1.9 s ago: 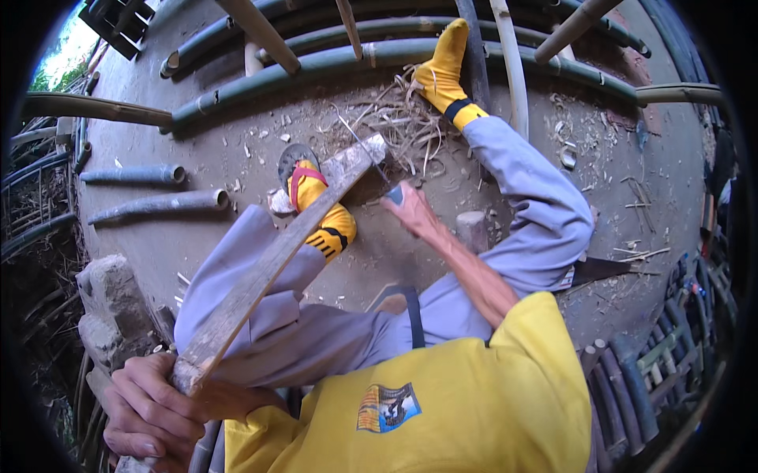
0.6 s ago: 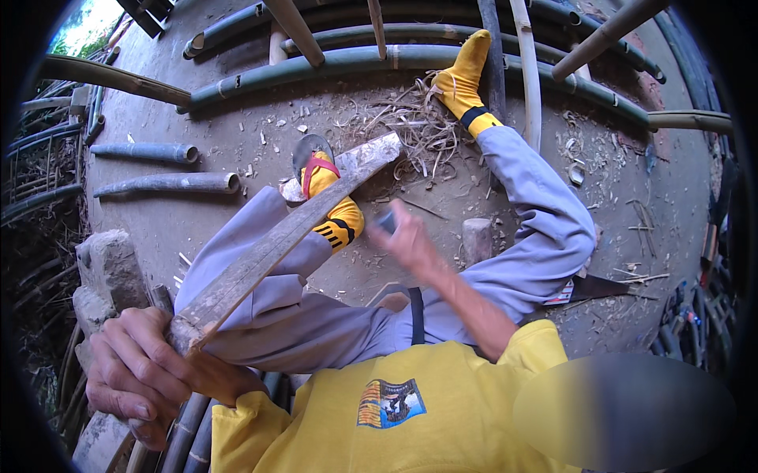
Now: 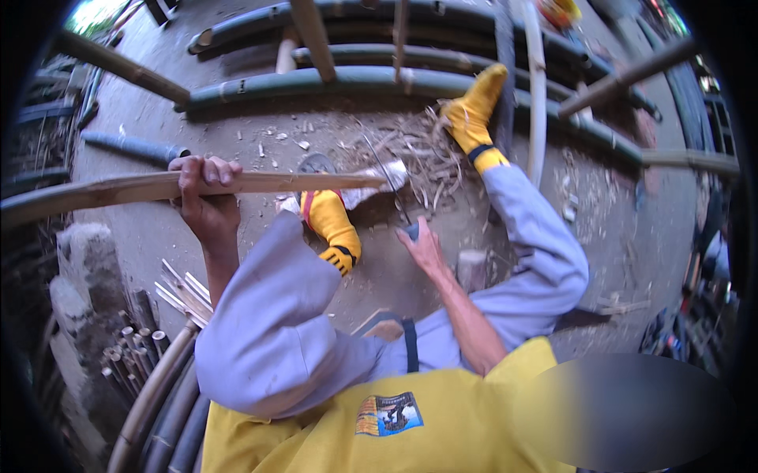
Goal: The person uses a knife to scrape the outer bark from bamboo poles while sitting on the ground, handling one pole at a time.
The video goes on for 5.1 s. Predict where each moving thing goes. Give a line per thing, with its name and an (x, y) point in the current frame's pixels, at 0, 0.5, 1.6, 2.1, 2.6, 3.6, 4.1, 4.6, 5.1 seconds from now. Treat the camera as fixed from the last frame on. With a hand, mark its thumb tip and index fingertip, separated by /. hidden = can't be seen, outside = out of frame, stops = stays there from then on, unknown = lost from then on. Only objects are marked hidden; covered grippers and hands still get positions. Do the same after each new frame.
long knife with grey handle: (392, 189) (394, 189) (394, 191) (394, 193) (393, 182) (380, 164) (390, 164) (388, 193) (382, 166)
pale split bamboo slat: (195, 186) (109, 106) (225, 13) (220, 18) (160, 85) (264, 172) (260, 181) (246, 200) (249, 194)
left hand: (186, 169)/(194, 167) (105, 80)/(116, 88) outside (161, 0)/(171, 2) (88, 91)/(97, 91) (207, 169)/(212, 178) (273, 197)/(238, 157) (232, 200)/(204, 195) (234, 197)/(208, 189)
right hand: (399, 232)/(415, 225) (403, 238)/(418, 230) (402, 242)/(415, 235) (402, 242)/(415, 236) (391, 237)/(407, 222) (383, 213)/(398, 203) (387, 217)/(400, 209) (380, 205)/(397, 194) (384, 214)/(398, 208)

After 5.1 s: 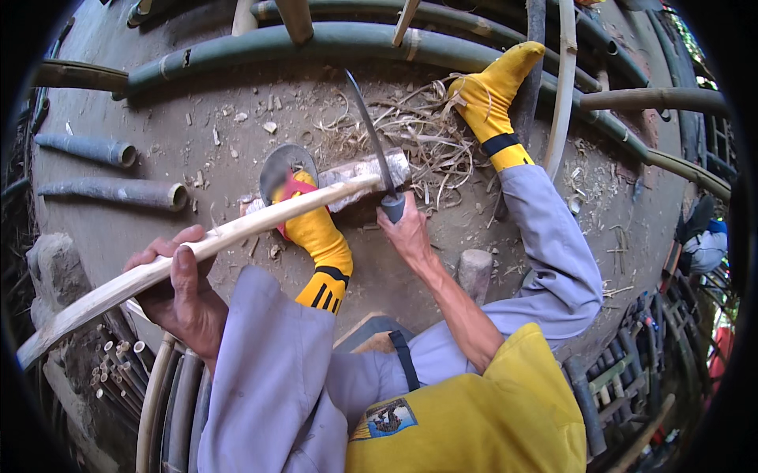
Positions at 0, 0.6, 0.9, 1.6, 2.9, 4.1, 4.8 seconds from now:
long knife with grey handle: (378, 151) (367, 149) (398, 141) (384, 175) stops
pale split bamboo slat: (207, 245) (219, 270) (204, 250) (218, 199) (261, 112) hidden hidden
left hand: (186, 256)/(149, 248) (191, 300)/(176, 309) (189, 267)/(157, 258) (156, 222)/(143, 213) (239, 54)/(249, 49) unknown
right hand: (381, 212)/(397, 203) (383, 205)/(398, 195) (394, 211)/(411, 205) (411, 234)/(448, 172) (529, 468)/(658, 374) (527, 38)/(538, 39) (495, 163)/(519, 154)

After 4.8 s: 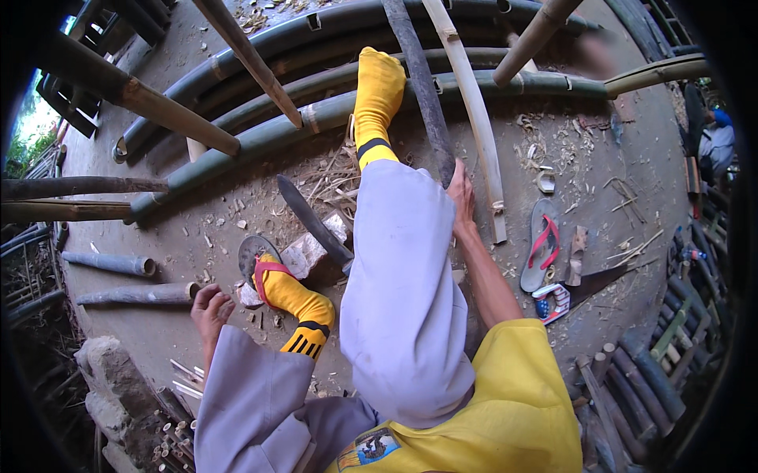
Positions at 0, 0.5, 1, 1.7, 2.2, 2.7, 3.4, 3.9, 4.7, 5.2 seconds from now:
long knife with grey handle: (320, 228) (320, 228) (320, 228) (343, 227) (350, 232) (296, 235) (233, 264) (246, 265) (219, 292) (286, 239)
dark split bamboo slat: (423, 89) (697, 221) (115, 246) (113, 245) (99, 290) (97, 301) (87, 337) (98, 346) (170, 361) (168, 360)
left hand: (219, 291)/(215, 284) (151, 217)/(147, 178) unknown
right hand: (435, 183)/(458, 163) (587, 195)/(618, 186) (265, 302)/(270, 252) (378, 275)/(389, 250) (374, 304)/(385, 284) (339, 355)/(353, 322) (286, 420)/(295, 374) (294, 372)/(304, 340) (295, 374)/(307, 352) (317, 301)/(329, 285)

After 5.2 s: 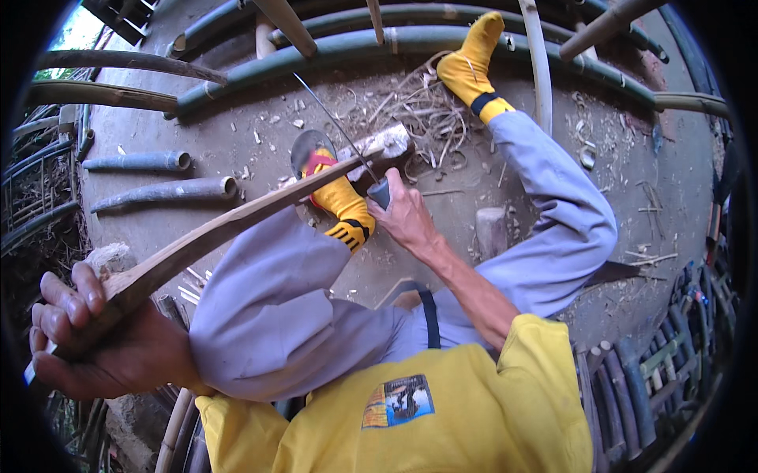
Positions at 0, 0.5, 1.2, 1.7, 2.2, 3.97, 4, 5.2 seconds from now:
long knife with grey handle: (346, 140) (360, 193) (277, 191) (388, 144) (349, 150) (285, 180) (309, 173) (394, 141)
dark split bamboo slat: (189, 248) (211, 247) (212, 250) (202, 240) (119, 262) (219, 319) (220, 317) (256, 252)
left hand: (51, 387)/(64, 350) (45, 378)/(62, 360) (56, 401)/(64, 379) unknown
right hand: (369, 201)/(385, 186) (368, 213)/(383, 194) (352, 237)/(367, 210) (396, 190)/(410, 177) (361, 201)/(376, 181) (351, 268)/(374, 235) (357, 252)/(379, 224) (395, 183)/(410, 175)

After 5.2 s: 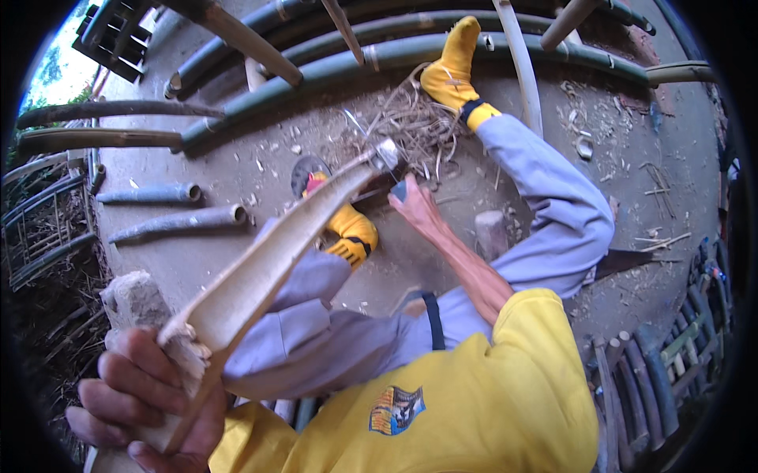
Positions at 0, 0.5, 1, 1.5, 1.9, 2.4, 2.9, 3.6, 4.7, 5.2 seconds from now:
long knife with grey handle: (379, 160) (362, 161) (231, 194) (240, 207) (265, 185) (359, 160) (281, 186) (299, 183) (380, 154) (236, 232)
dark split bamboo slat: (243, 290) (233, 293) (156, 339) (161, 346) (167, 312) (182, 283) (182, 273) (186, 269) (189, 248) (176, 312)
left hand: (143, 455)/(122, 427) (134, 447)/(115, 419) (85, 397)/(58, 355) (97, 390)/(73, 359) (89, 387)/(65, 359) (78, 373)/(65, 347) (79, 370)/(63, 341) (74, 363)/(58, 332) (68, 352)/(50, 309) (84, 408)/(70, 376)
right hand: (386, 200)/(399, 191) (372, 208)/(387, 195) (304, 278)/(318, 240) (313, 278)/(330, 247) (328, 253)/(345, 228) (367, 214)/(385, 200) (346, 233)/(363, 216) (354, 233)/(370, 214) (385, 199)/(402, 188) (324, 290)/(334, 257)

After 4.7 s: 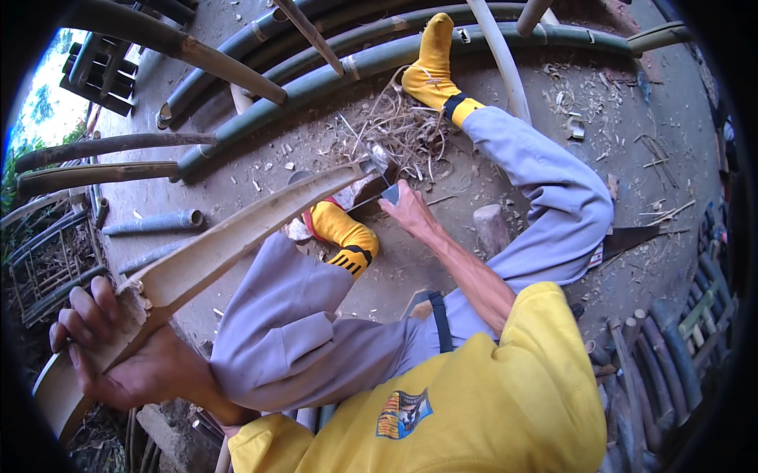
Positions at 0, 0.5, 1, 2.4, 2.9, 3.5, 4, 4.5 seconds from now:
long knife with grey handle: (372, 160) (236, 248) (373, 162) (257, 228) (299, 205) (336, 225) (337, 209) (354, 212)
dark split bamboo slat: (189, 266) (178, 321) (168, 317) (180, 420) (188, 397) (196, 346) (197, 322) (216, 317)
left hand: (84, 365)/(67, 329) (100, 414)/(85, 382) (90, 399)/(66, 348) (119, 431)/(124, 429) (131, 454)/(132, 445) (113, 436)/(125, 429) (101, 418)/(116, 416) (108, 432)/(120, 429)
right hand: (381, 203)/(397, 190) (324, 297)/(329, 263) (389, 208)/(405, 200) (324, 293)/(340, 254) (344, 269)/(362, 241) (348, 258)/(364, 233) (358, 238)/(373, 219) (364, 232)/(381, 218)

